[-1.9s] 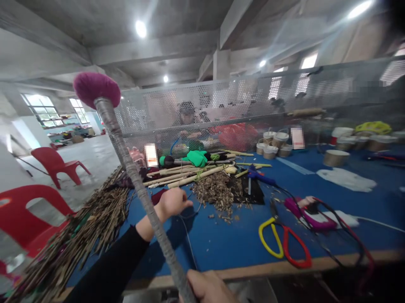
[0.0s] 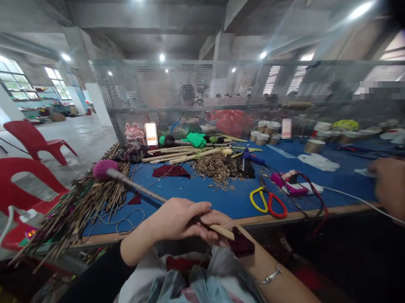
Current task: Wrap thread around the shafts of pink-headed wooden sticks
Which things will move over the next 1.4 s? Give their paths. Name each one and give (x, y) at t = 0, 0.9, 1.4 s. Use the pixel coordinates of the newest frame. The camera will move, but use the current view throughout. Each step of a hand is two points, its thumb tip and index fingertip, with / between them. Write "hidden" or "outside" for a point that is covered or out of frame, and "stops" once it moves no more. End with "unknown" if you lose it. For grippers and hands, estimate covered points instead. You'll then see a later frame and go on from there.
pink-headed wooden stick: (165, 202) (171, 186) (165, 186)
grey thread: (127, 224) (132, 215) (128, 219)
left hand: (206, 235)/(211, 208) (209, 201)/(211, 197) (205, 201)/(208, 192)

